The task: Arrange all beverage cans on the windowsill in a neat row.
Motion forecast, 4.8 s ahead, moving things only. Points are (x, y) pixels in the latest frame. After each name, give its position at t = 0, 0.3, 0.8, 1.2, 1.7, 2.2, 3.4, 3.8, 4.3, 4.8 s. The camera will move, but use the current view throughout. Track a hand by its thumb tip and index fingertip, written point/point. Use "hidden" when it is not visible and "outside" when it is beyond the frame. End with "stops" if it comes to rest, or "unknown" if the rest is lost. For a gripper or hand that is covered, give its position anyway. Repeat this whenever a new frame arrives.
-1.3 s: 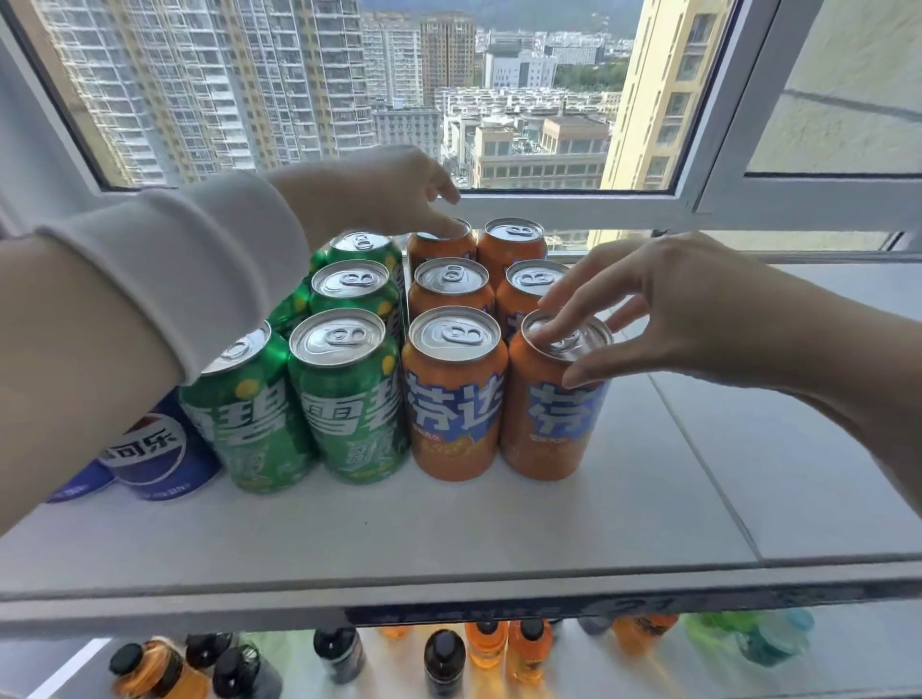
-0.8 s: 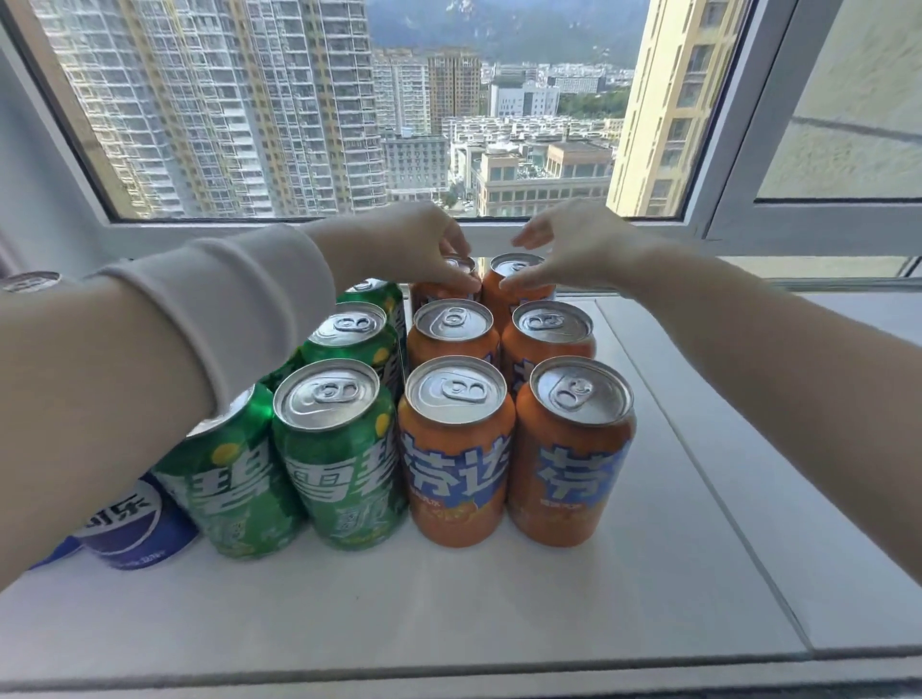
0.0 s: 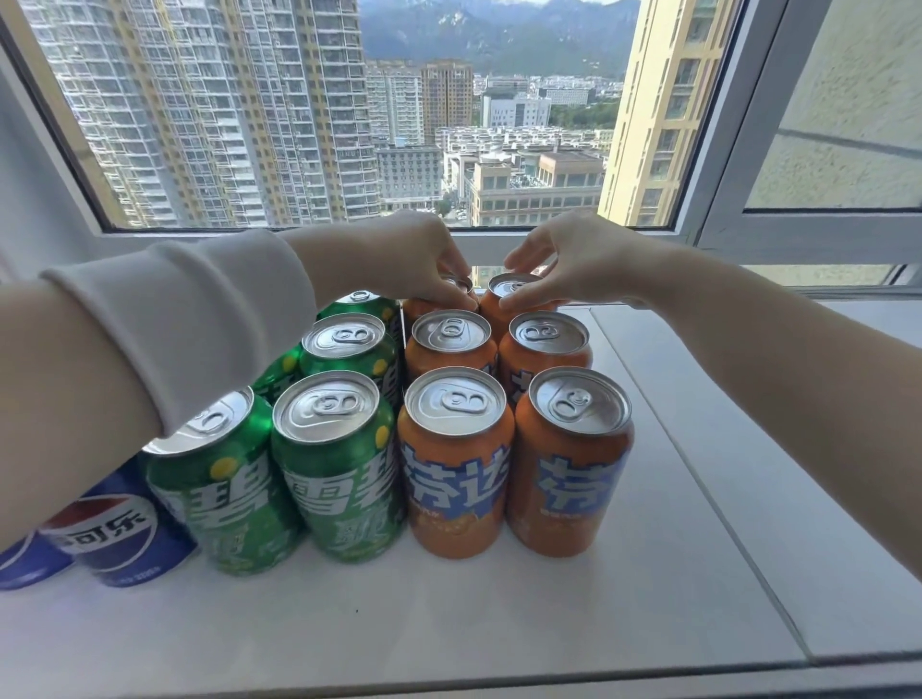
left hand: (481, 304)/(471, 280) (482, 302)/(472, 279) (464, 265)/(458, 246) (418, 249)/(415, 210) (574, 382)/(545, 302) (622, 379)/(590, 313) (17, 291)/(75, 250) outside outside outside
right hand: (495, 308)/(502, 265) (495, 307)/(502, 263) (495, 266)/(513, 238) (512, 165)/(533, 163) (670, 296)/(591, 310) (621, 302)/(518, 323) (117, 302)/(170, 246) outside/(26, 294) outside/(34, 299) outside/(4, 303)

